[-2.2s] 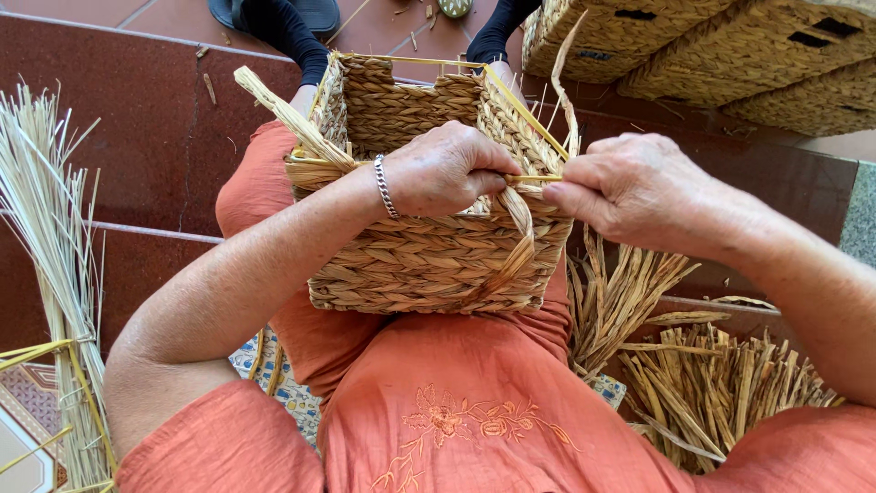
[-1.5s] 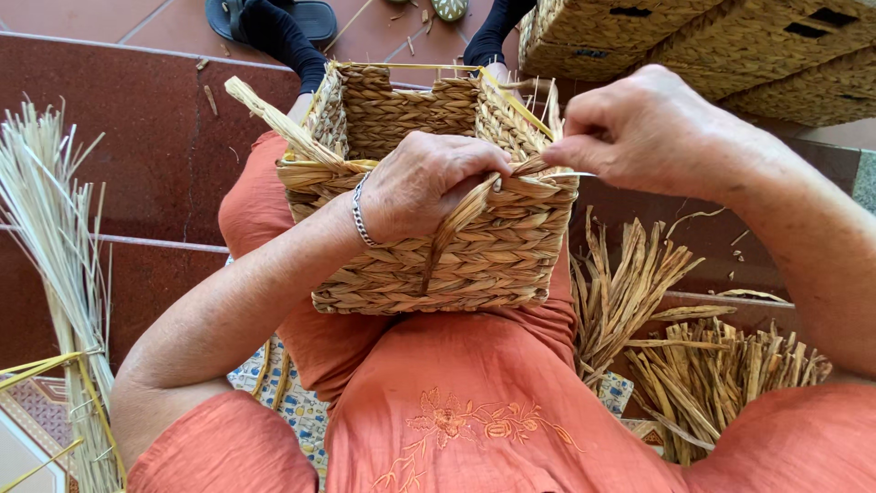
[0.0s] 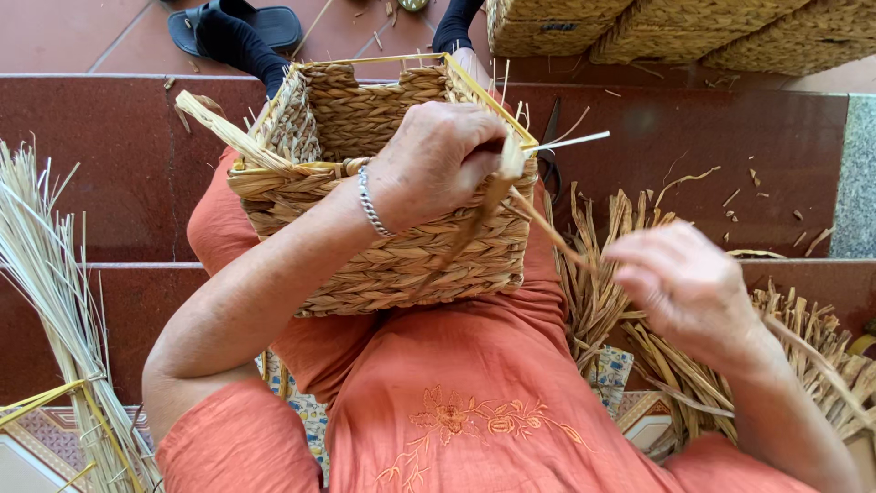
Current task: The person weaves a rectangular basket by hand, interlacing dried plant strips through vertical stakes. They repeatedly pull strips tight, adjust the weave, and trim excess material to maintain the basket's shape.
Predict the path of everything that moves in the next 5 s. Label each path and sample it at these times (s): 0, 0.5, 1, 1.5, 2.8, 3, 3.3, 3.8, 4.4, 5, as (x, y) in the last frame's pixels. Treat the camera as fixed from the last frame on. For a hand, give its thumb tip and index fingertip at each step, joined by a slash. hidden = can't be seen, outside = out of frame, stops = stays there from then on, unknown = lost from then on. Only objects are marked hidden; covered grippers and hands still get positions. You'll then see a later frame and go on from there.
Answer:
long dried plant strip: hidden hidden hidden hidden hidden hidden hidden (567, 258) (542, 167) (615, 158)
left hand: (496, 156)/(503, 145) (500, 167)/(504, 146) (497, 167)/(519, 129) (489, 193)/(513, 104) (483, 155)/(465, 145) (479, 159)/(462, 141) (466, 180)/(449, 182) (459, 177)/(447, 176) (468, 206)/(476, 183) (480, 168)/(476, 163)
right hand: (616, 281)/(609, 266) (538, 192)/(550, 168) (529, 140)/(555, 128) (563, 102)/(570, 94) (511, 180)/(531, 182) (557, 173)/(565, 167) (596, 200)/(598, 204) (542, 194)/(550, 194) (521, 165)/(534, 151) (505, 178)/(518, 168)

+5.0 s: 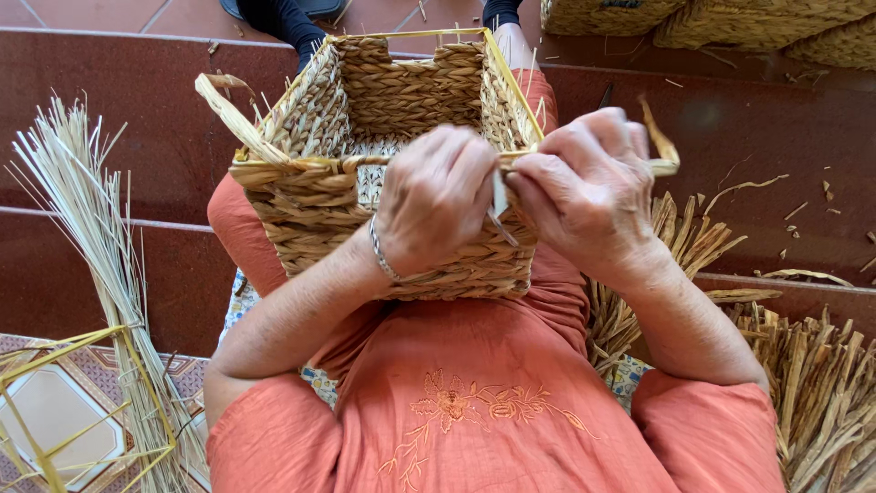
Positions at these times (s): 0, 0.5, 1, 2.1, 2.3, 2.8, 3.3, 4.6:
rectangular woven basket: (394, 171) (397, 172) (398, 172) (397, 164) (395, 164) (397, 163) (403, 155) (411, 153)
long dried plant strip: (637, 167) (618, 173) (745, 80) (651, 89) (697, 195) (602, 320) (597, 323) (556, 295)
left hand: (492, 165)/(487, 160) (503, 187)/(518, 165) (505, 179)/(520, 146) (508, 209)/(514, 161) (512, 191)/(512, 151) (426, 89)/(428, 47) (512, 156)/(528, 154) (506, 160)/(515, 155)
right hand: (514, 180)/(528, 170) (528, 209)/(536, 203) (572, 171)/(578, 161) (552, 179)/(565, 138) (541, 189)/(564, 168) (529, 185)/(541, 170) (532, 189)/(533, 175) (550, 171)/(554, 155)

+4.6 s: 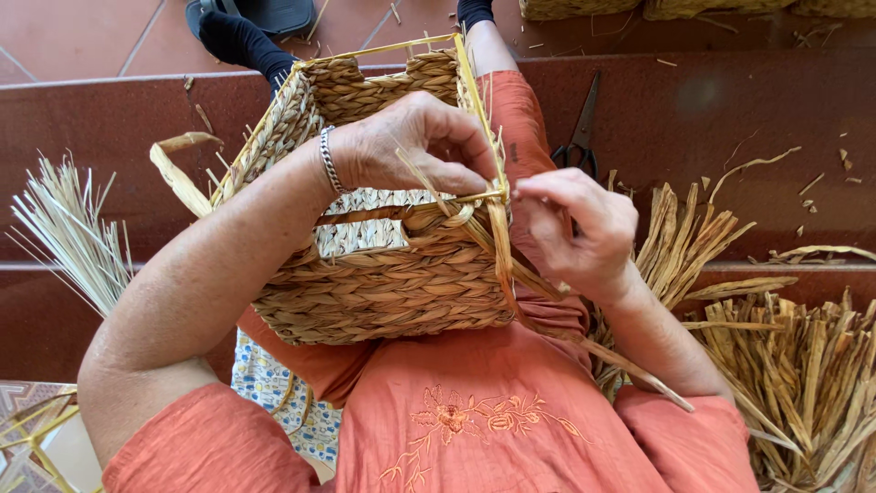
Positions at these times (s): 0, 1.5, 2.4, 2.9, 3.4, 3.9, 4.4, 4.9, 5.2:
rectangular woven basket: (376, 194) (370, 201) (367, 205) (364, 207) (364, 207) (363, 209) (365, 210) (363, 214) (362, 195)
long dried plant strip: (541, 326) (465, 355) (494, 105) (569, 189) (583, 161) (654, 184) (612, 180) (557, 225) (562, 208)
left hand: (475, 190)/(485, 182) (423, 222)/(454, 187) (481, 196)/(484, 189) (479, 200)/(486, 192) (480, 199)/(490, 188) (493, 199)/(498, 190) (491, 195)/(496, 188) (488, 190)/(492, 163) (466, 254)/(459, 226)
right hand: (522, 197)/(522, 184) (530, 168)/(529, 149) (589, 133)/(596, 140) (596, 192)/(586, 187) (648, 94)/(625, 94) (730, 151)/(668, 156) (552, 247)/(550, 214) (524, 158)/(520, 161) (519, 152)/(521, 159)

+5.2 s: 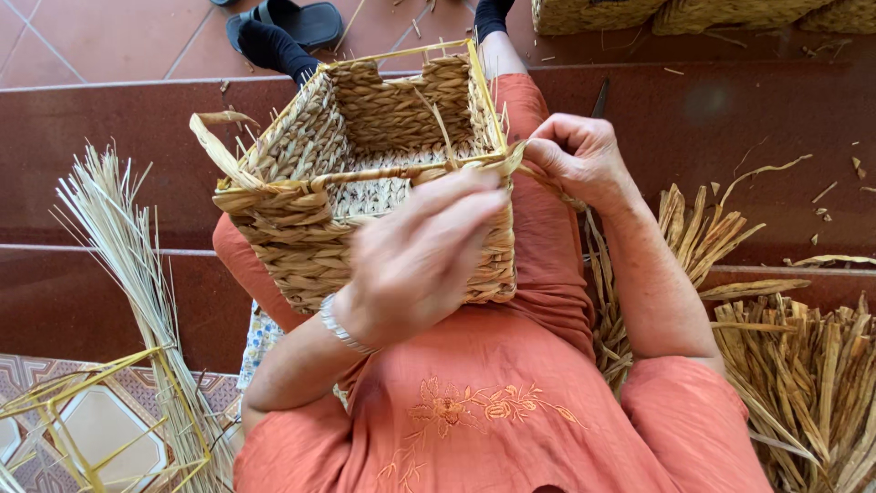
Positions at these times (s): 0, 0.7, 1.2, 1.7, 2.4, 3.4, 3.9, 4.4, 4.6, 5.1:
rectangular woven basket: (376, 181) (354, 186) (332, 147) (385, 130) (352, 114) (345, 105) (352, 108) (346, 106) (356, 104) (374, 101)
left hand: (470, 208)/(463, 175) (422, 122)/(404, 133) (184, 138)/(189, 141) (225, 158)/(226, 149) (243, 136)/(245, 113) (258, 139)/(241, 140) (258, 95)/(244, 84) (263, 127)/(270, 105) (290, 116)/(274, 110) (279, 110)/(270, 110)
right hand: (527, 144)/(530, 151) (553, 99)/(535, 111) (430, 21)/(435, 1) (476, 77)/(521, 26) (284, 126)/(270, 107) (244, 119)/(272, 98) (280, 141)/(289, 124) (273, 95)/(280, 86) (273, 96)/(286, 86) (303, 116)/(327, 102)

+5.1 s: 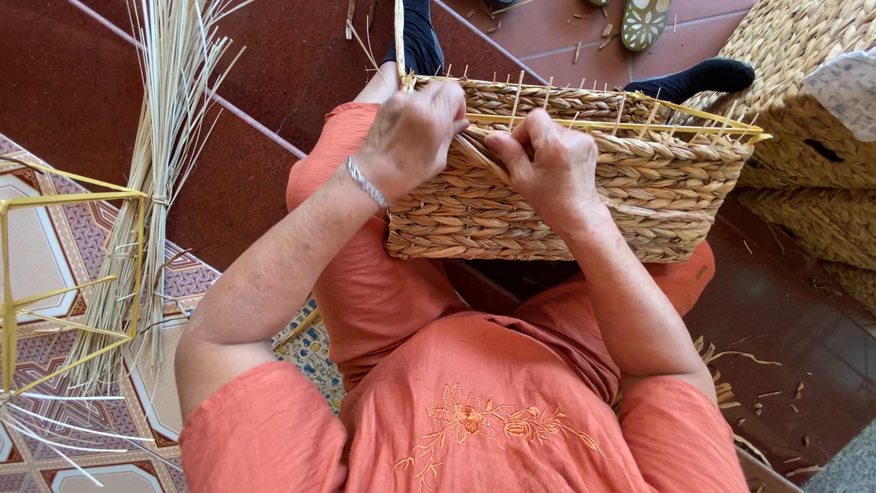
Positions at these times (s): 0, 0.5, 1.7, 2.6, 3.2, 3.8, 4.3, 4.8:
rectangular woven basket: (564, 174) (517, 216) (572, 187) (560, 157) (565, 156) stops
dried plant strip: hidden hidden (748, 231) (606, 199) (613, 206) (564, 146) (588, 152) hidden
left hand: (469, 111)/(462, 107) (426, 136)/(426, 138) (441, 153)/(435, 142) (448, 161)/(447, 158) (477, 125)/(479, 116) (480, 143)/(482, 126) (483, 142)/(488, 130) (483, 142)/(494, 123)
right hand: (485, 132)/(517, 138) (699, 267)/(708, 272) (742, 243)/(741, 243) (460, 146)/(487, 158) (495, 170)/(498, 165) (517, 152)/(530, 135) (499, 190)/(499, 186) (528, 136)/(544, 135)

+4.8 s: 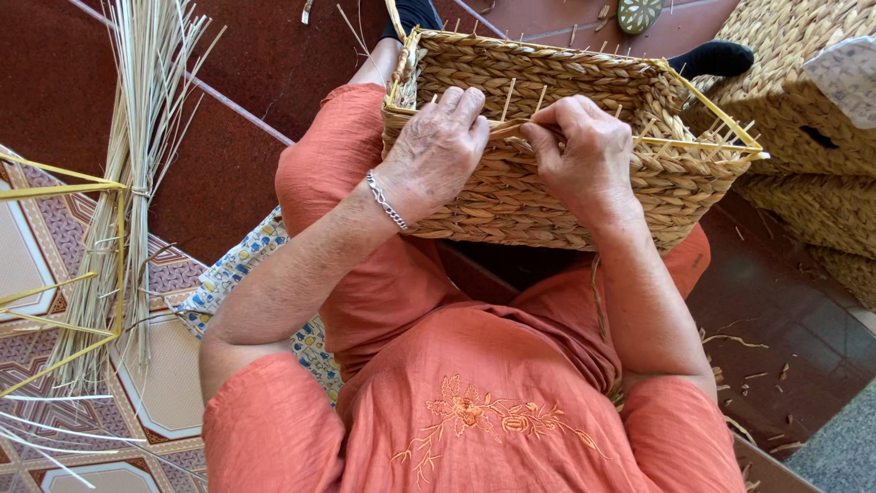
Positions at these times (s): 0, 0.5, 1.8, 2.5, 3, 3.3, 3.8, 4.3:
rectangular woven basket: (564, 141) (562, 143) (564, 150) (565, 154) (564, 156) (563, 158) (504, 200) (489, 183)
left hand: (477, 128)/(488, 108) (479, 148)/(503, 127) (513, 126)/(523, 109) (511, 157)/(515, 143) (511, 158)/(511, 152) (524, 132)/(512, 129) (465, 158)/(471, 156) (429, 141)/(434, 136)
right hand: (524, 122)/(540, 121) (509, 127)/(521, 121) (519, 180)/(537, 177) (552, 134)/(565, 131) (539, 139)/(572, 152) (542, 159)/(571, 174) (707, 308)/(703, 312) (642, 345)/(654, 350)

